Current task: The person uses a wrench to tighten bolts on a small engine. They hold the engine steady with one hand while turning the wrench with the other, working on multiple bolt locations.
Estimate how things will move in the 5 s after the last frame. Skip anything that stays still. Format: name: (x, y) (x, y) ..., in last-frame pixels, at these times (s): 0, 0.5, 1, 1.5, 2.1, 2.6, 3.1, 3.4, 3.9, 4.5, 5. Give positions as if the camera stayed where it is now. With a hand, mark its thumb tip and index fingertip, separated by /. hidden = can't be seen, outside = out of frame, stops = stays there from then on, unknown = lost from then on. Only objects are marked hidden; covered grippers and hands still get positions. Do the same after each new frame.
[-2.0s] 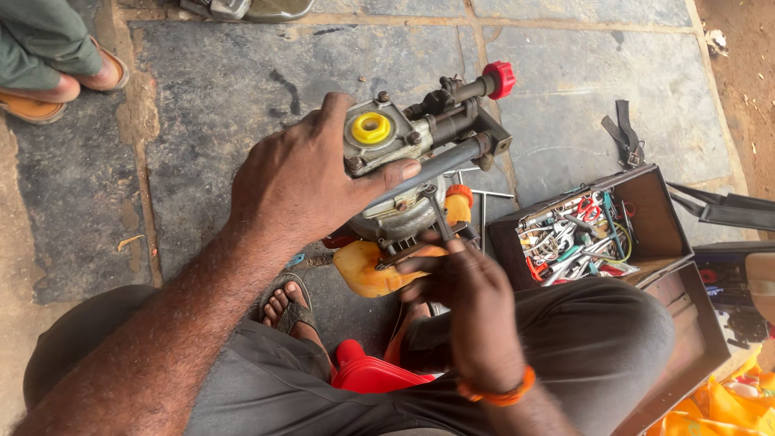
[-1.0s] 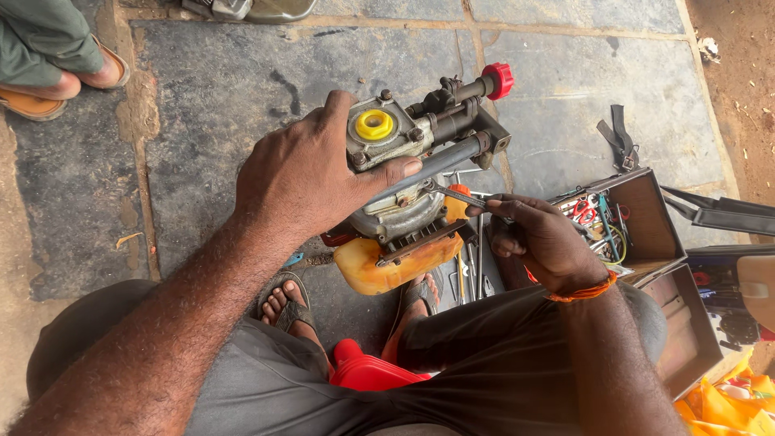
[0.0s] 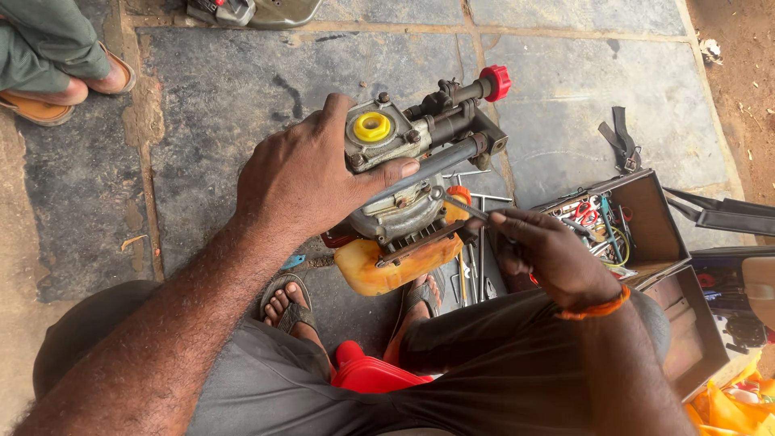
steel combination wrench: (473, 211) (472, 201) (456, 220) (430, 252) (332, 379) (418, 323) (491, 174) (474, 179) (461, 171) (447, 222) (420, 253)
right hand: (501, 219)/(473, 226) (502, 202)/(474, 217) (474, 229)/(446, 242) (431, 287)/(422, 294) (466, 329)/(505, 280) (408, 388)/(371, 359) (526, 163)/(510, 171) (500, 169)/(487, 175) (487, 156)/(469, 147) (467, 238)/(442, 262) (437, 261)/(422, 251)

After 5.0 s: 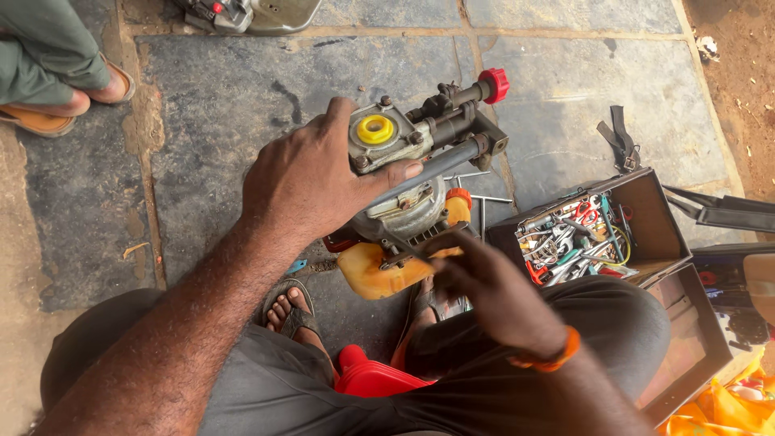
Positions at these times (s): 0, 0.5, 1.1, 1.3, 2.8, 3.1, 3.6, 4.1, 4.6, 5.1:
steel combination wrench: (421, 257) (475, 204) (335, 268) (398, 257) (486, 209) (475, 196) (473, 194) (344, 263) (479, 218) (473, 205)
right hand: (439, 264)/(423, 254) (509, 202)/(491, 204) (338, 287)/(316, 308) (418, 277)/(406, 272) (511, 218)/(492, 232) (507, 194)/(494, 203) (503, 188)/(488, 195) (345, 279)/(319, 311) (502, 230)/(483, 238) (508, 208)/(488, 222)

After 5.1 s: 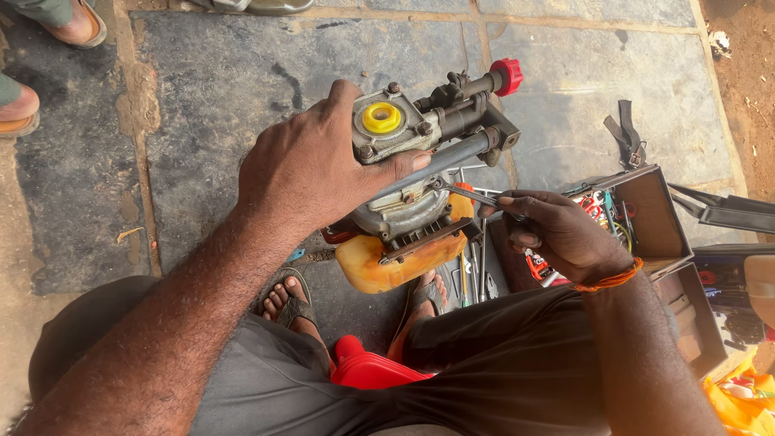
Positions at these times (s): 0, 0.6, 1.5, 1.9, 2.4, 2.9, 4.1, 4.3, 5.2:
steel combination wrench: (477, 197) (455, 217) (483, 198) (478, 188) (471, 207) (455, 234) (470, 199) (459, 212) (477, 193)
right hand: (512, 202)/(491, 215) (472, 227)/(456, 258) (517, 204)/(494, 213) (507, 189)/(487, 200) (495, 213)/(480, 247) (479, 249)/(458, 260) (495, 198)/(480, 223) (480, 217)/(456, 242) (504, 195)/(481, 213)

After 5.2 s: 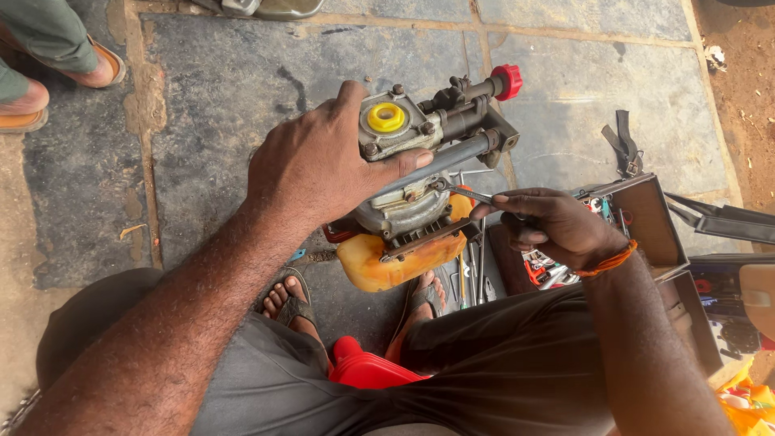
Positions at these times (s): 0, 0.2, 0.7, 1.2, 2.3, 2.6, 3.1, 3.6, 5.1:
steel combination wrench: (477, 196) (473, 190) (443, 218) (476, 207) (462, 218) (478, 205) (478, 187) (466, 189) (452, 181)
left hand: (417, 159)/(351, 83) (416, 158)/(352, 89) (424, 148)/(358, 81) (419, 157)/(352, 81) (420, 168)/(353, 107) (420, 162)/(352, 96) (421, 161)/(355, 94) (428, 163)/(360, 98) (431, 148)/(357, 79)
right hand: (503, 198)/(481, 216) (496, 186)/(475, 211) (453, 226)/(424, 241) (495, 213)/(466, 229) (484, 227)/(457, 247) (507, 206)/(494, 232) (500, 179)/(501, 203) (475, 188)/(482, 186) (455, 189)/(470, 187)

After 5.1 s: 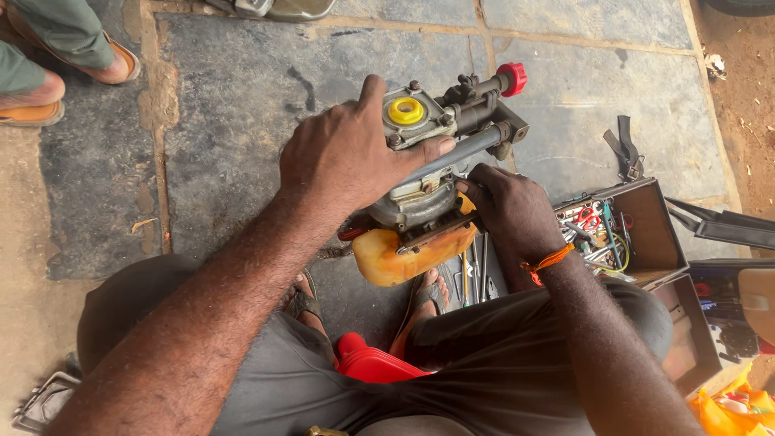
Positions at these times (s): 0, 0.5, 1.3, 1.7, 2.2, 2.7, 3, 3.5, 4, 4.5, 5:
steel combination wrench: (458, 180) (470, 180) (463, 174) (429, 238) (421, 233) (405, 230) (397, 230) (415, 231) (434, 232) stops
left hand: (440, 146)/(369, 79) (442, 144)/(372, 82) (442, 134)/(364, 79) (449, 139)/(373, 85) (454, 144)/(371, 85) (453, 151)/(377, 101) (452, 148)/(374, 90) (461, 152)/(382, 99) (459, 149)/(380, 100) (451, 150)/(368, 85) (455, 154)/(373, 95)
right hand: (461, 188)/(475, 187) (455, 182)/(476, 181) (460, 178)/(479, 185) (444, 244)/(429, 244) (427, 238)/(408, 249) (408, 229)/(380, 232) (383, 226)/(362, 243) (328, 263)/(318, 264) (452, 239)/(426, 249) (312, 225)/(302, 211) (437, 242)/(398, 256)

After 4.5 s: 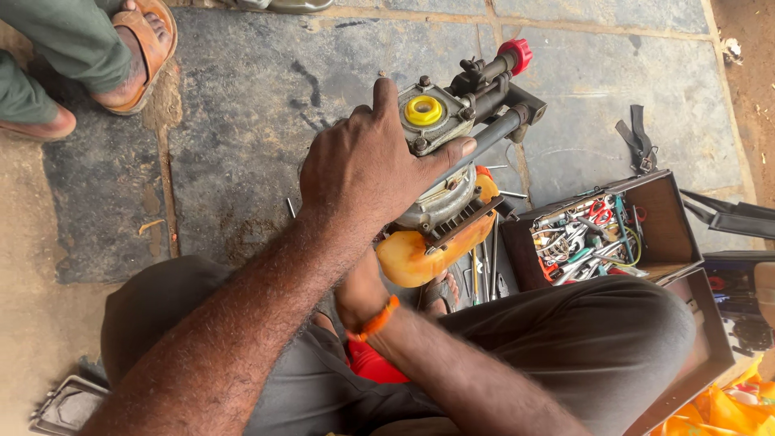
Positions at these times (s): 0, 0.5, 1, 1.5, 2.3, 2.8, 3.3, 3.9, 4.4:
steel combination wrench: (443, 234) (441, 235) (386, 234) (444, 240) (404, 230) (442, 233) (451, 222) (437, 220) (432, 219)
left hand: (464, 148)/(376, 81) (468, 153)/(381, 91) (457, 151)/(379, 105) (461, 151)/(375, 85) stops
right hand: (320, 226)/(309, 212) (449, 242)/(408, 257) (367, 233)/(339, 246) (445, 246)/(408, 272) (396, 237)/(363, 254) (458, 239)/(418, 270) (465, 222)/(440, 253) (449, 221)/(444, 246) (436, 212)/(441, 236)

